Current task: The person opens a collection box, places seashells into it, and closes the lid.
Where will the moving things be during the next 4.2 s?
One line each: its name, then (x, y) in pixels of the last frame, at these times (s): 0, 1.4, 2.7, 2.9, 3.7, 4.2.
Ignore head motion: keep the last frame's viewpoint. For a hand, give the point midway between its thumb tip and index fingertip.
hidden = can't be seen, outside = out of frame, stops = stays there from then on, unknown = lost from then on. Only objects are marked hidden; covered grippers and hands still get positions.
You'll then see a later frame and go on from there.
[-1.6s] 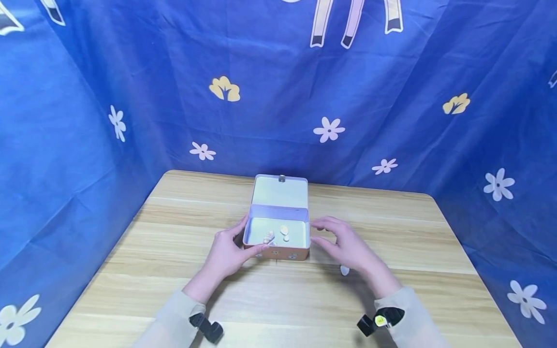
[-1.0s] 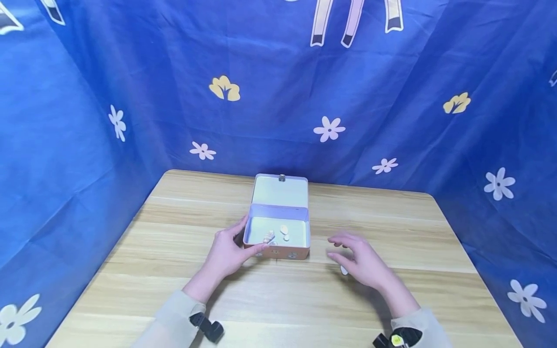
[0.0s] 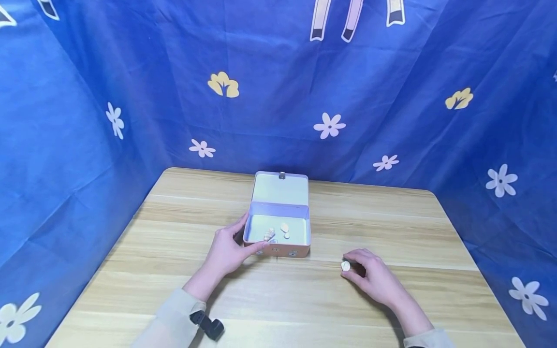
small white seashell: (346, 266) (343, 252) (319, 225) (311, 222) (291, 219) (288, 221)
right hand: (328, 266) (325, 252) (300, 227) (291, 225) (272, 222) (269, 225)

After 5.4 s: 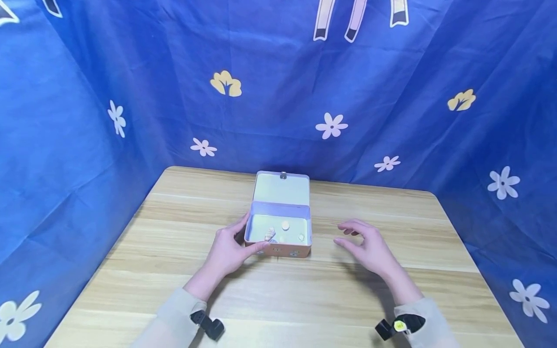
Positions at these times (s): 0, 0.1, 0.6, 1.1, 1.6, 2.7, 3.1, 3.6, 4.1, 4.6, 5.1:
small white seashell: hidden hidden hidden (362, 254) (362, 253) (340, 223) (323, 218) (304, 217) (294, 221) (289, 223) hidden
right hand: (322, 235) (328, 237) (346, 247) (346, 254) (345, 255) (322, 225) (304, 220) (283, 220) (274, 224) (270, 225) (276, 225)

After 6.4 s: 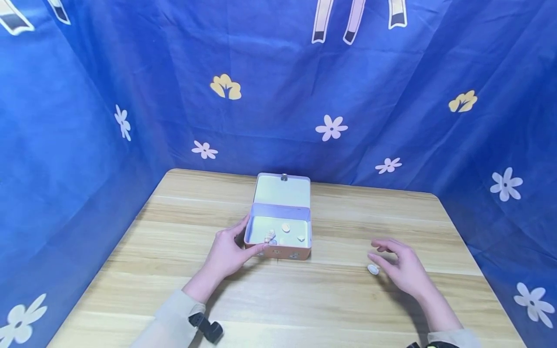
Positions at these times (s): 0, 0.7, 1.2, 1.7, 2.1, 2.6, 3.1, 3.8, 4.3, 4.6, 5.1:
small white seashell: (373, 269) (373, 267) (374, 269) (375, 258) (366, 244) (343, 230) (315, 219) (294, 219) (288, 222) (286, 224) hidden
right hand: (356, 251) (360, 269) (358, 273) (360, 260) (351, 245) (328, 231) (300, 219) (276, 221) (271, 224) stops

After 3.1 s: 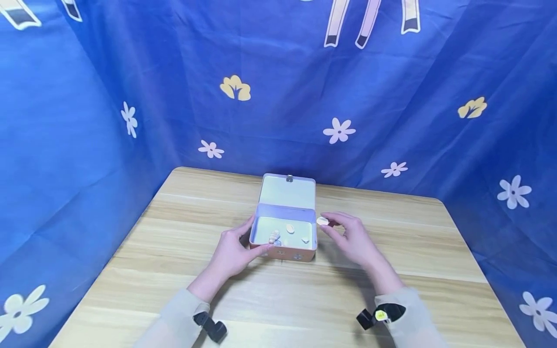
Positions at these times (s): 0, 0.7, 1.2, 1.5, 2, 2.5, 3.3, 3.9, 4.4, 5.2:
small white seashell: (322, 221) (300, 221) (294, 224) (292, 226) hidden hidden (305, 234) stops
left hand: (248, 230) (248, 231) (249, 232) (249, 232) (249, 232) (248, 232) (244, 222) (247, 205) (248, 194) (245, 189)
right hand: (307, 222) (283, 223) (277, 226) (275, 227) (276, 226) (284, 225) (296, 224) (303, 216) (304, 208) (305, 202)

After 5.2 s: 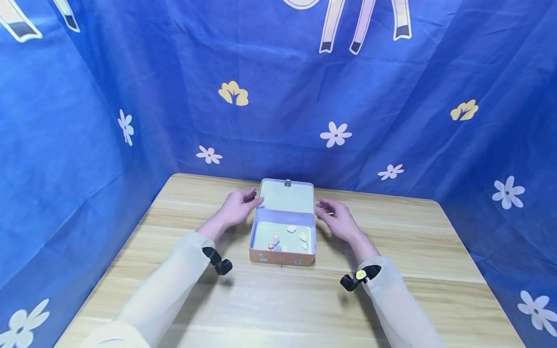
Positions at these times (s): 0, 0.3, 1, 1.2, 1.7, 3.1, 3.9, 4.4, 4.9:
right hand: (303, 205) (300, 206) (297, 207) (298, 206) (300, 203) (301, 205) (303, 210) (299, 220) (275, 222)

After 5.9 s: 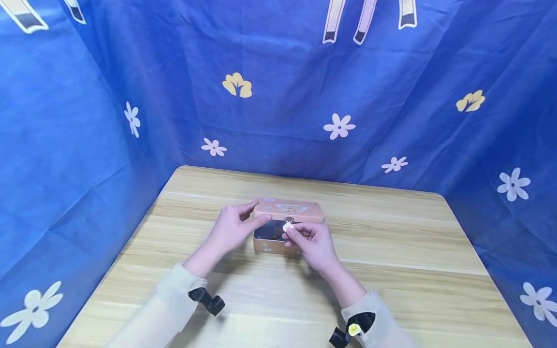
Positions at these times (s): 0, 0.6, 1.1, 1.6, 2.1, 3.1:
left hand: (250, 208) (249, 216) (249, 221) (249, 223) (249, 225) (248, 228)
right hand: (271, 231) (270, 241) (269, 246) (269, 248) (269, 252) (267, 256)

